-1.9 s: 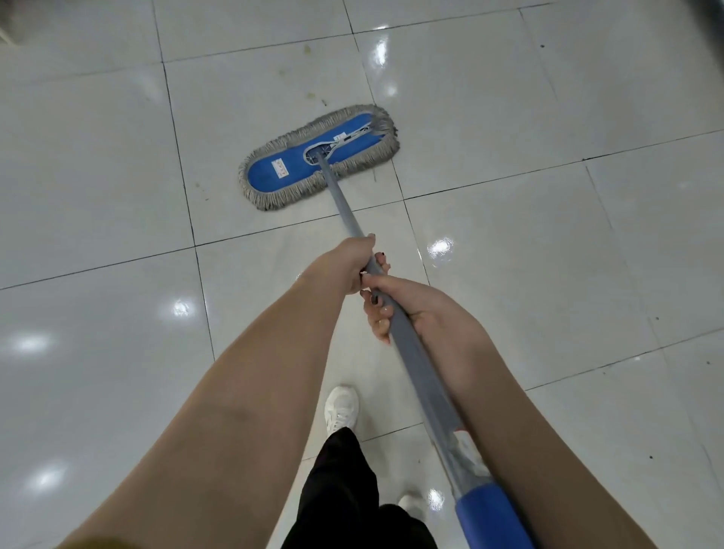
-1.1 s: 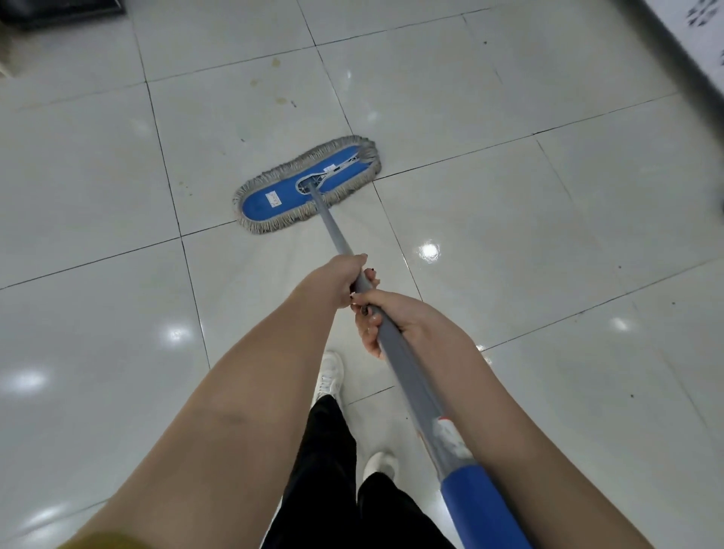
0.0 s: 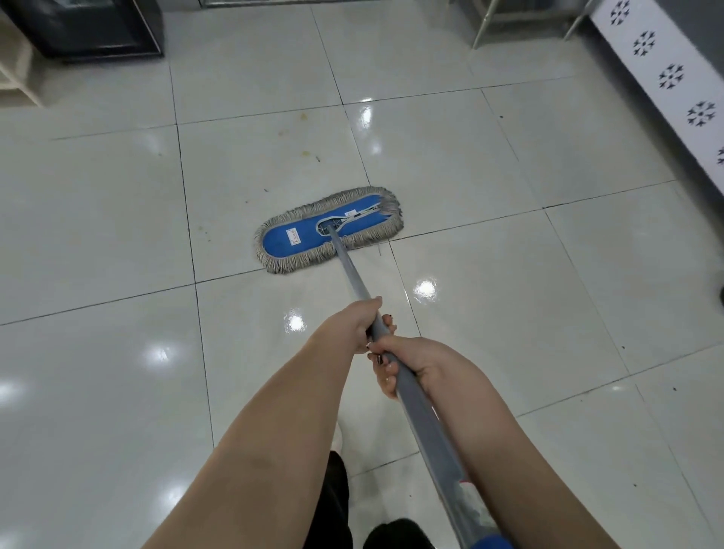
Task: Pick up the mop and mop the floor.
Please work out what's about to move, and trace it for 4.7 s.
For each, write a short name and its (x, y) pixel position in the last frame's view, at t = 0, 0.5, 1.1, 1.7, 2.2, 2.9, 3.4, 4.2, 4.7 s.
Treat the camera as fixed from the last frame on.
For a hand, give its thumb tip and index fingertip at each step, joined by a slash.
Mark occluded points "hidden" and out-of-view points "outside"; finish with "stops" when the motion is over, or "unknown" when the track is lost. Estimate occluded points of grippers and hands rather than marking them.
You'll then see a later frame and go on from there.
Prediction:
blue flat mop with grey handle: (355, 278) (340, 184) (337, 75) outside outside outside (270, 17) (256, 107) (192, 172)
left hand: (383, 300)/(381, 314) (366, 211)/(364, 224) (359, 110)/(359, 118) (318, 34)/(317, 40) outside (289, 14)/(284, 16) (294, 54)/(288, 58) (285, 139)/(281, 144) (237, 203)/(231, 212)
right hand: (368, 356)/(376, 359) (352, 240)/(358, 235) (351, 114)/(357, 103) (299, 24)/(301, 17) outside (264, 5)/outside (263, 45)/(267, 42) (250, 147)/(258, 140) (180, 224)/(180, 215)

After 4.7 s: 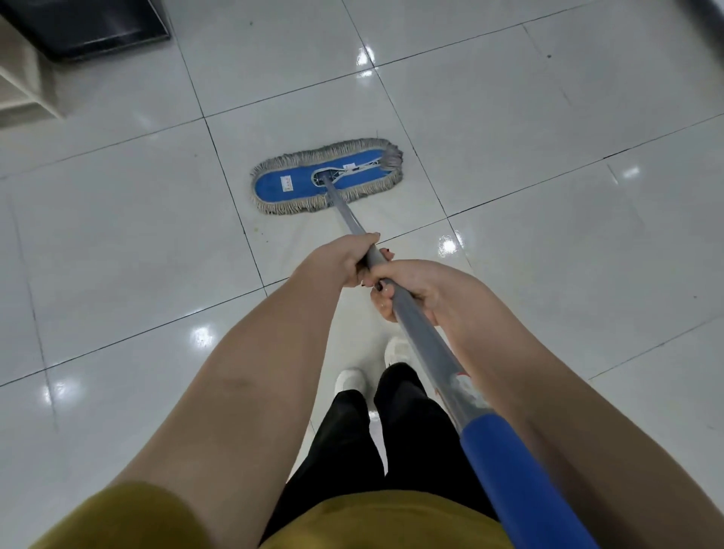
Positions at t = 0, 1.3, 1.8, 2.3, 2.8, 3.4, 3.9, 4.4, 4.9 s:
blue flat mop with grey handle: (351, 220) (388, 474) (309, 305) (245, 169) (257, 171) (366, 336) (436, 497) outside outside
left hand: (380, 238)/(382, 251) (415, 459)/(418, 488) (342, 315)/(344, 335) (273, 188)/(275, 205) (283, 187)/(284, 204) (389, 334)/(391, 355) (451, 473)/(455, 496) outside outside
right hand: (365, 285)/(374, 281) outside (328, 385)/(339, 387) (246, 224)/(252, 223) (255, 220)/(266, 214) (381, 413)/(399, 422) outside outside outside

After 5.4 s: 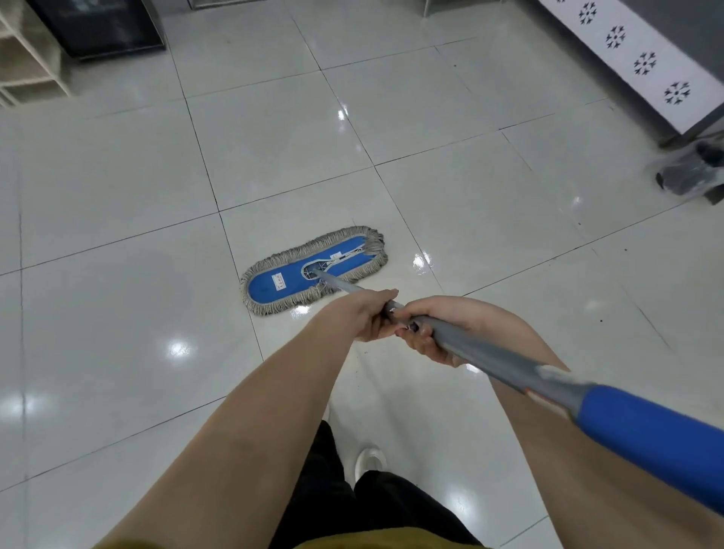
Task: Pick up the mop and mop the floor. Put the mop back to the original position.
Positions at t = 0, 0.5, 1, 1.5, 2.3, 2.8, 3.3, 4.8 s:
blue flat mop with grey handle: (353, 290) (349, 207) (337, 142) (326, 66) outside outside outside outside
left hand: (400, 296)/(397, 313) (357, 210)/(362, 215) (338, 144)/(345, 165) (316, 93)/(332, 104) (307, 12)/(314, 28) (317, 2)/(324, 20) outside outside
right hand: (388, 320)/(400, 331) (336, 199)/(343, 202) (322, 124)/(329, 141) outside/(314, 49) outside outside outside outside

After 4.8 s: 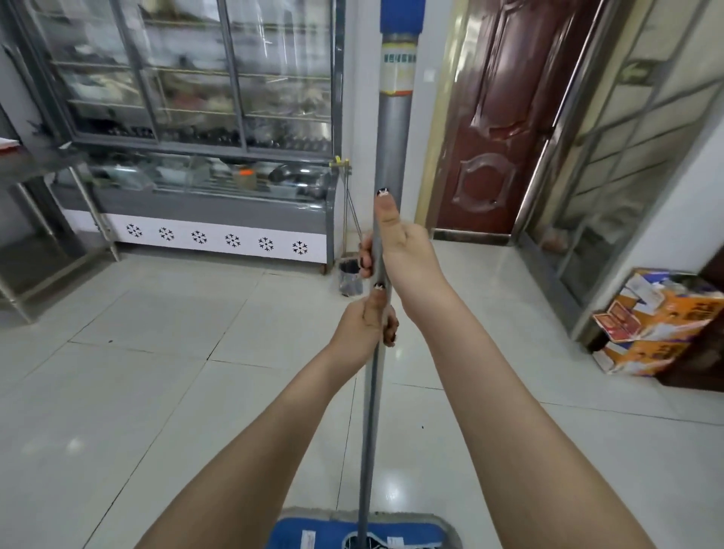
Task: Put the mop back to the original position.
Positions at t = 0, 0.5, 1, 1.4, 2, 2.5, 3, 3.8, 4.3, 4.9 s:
blue flat mop with grey handle: (380, 289) (430, 223) (437, 183) (439, 166) (437, 149) (443, 136) (443, 129) (428, 112) (417, 109) (399, 113)
left hand: (380, 279)/(392, 325) (428, 214)/(433, 243) (438, 170)/(440, 199) (442, 151)/(444, 175) (438, 139)/(439, 157) (443, 128)/(444, 142) (444, 121)/(447, 133) (428, 103)/(431, 117) (419, 101)/(421, 114) (401, 105)/(404, 116)
right hand: (376, 188)/(365, 250) (432, 146)/(420, 184) (442, 122)/(433, 151) (446, 111)/(439, 134) (440, 103)/(435, 122) (446, 96)/(440, 113) (447, 95)/(442, 110) (429, 83)/(426, 96) (419, 84)/(418, 94) (401, 89)/(400, 98)

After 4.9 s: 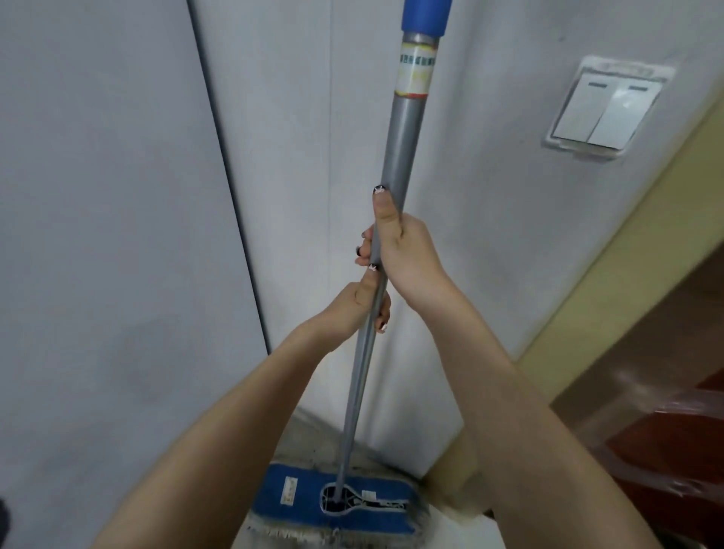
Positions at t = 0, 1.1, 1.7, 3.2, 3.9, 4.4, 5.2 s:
blue flat mop with grey handle: (377, 269) (338, 244) (282, 248) (274, 279) stops
left hand: (378, 259)/(386, 319) (325, 251)/(341, 278) (275, 256)/(291, 266) (194, 260)/(192, 254) (28, 494)/(10, 484) outside outside
right hand: (376, 187)/(365, 237) (319, 206)/(316, 232) (256, 221)/(258, 230) (237, 244)/(253, 241) (162, 390)/(169, 346) outside outside

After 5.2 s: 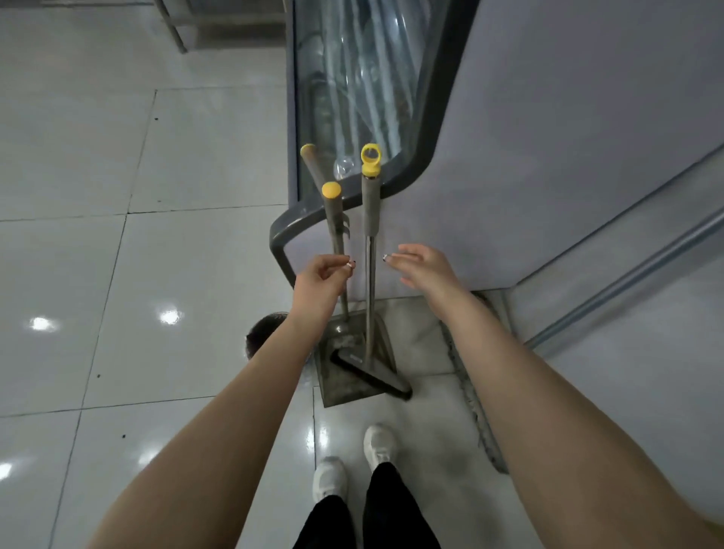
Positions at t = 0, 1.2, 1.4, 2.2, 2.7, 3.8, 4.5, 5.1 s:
grey broom with yellow loop cap: (370, 272) (390, 266) (396, 263) (373, 228) (374, 211) (410, 209) (408, 205) (398, 206)
long-handled grey dustpan: (343, 306) (343, 306) (343, 306) (343, 306) (349, 275) (367, 274) (365, 283) (359, 286)
left hand: (348, 267)/(350, 260) (383, 271)/(384, 266) (391, 270)/(393, 262) (349, 248)/(346, 239) (344, 243)/(326, 210) (390, 249)/(370, 221) (387, 246)/(370, 221) (376, 250)/(362, 227)
right hand: (380, 255)/(394, 248) (384, 246)/(383, 249) (397, 233)/(389, 239) (336, 200)/(334, 195) (331, 187)/(326, 173) (379, 230)/(354, 180) (370, 224)/(352, 182) (356, 230)/(344, 193)

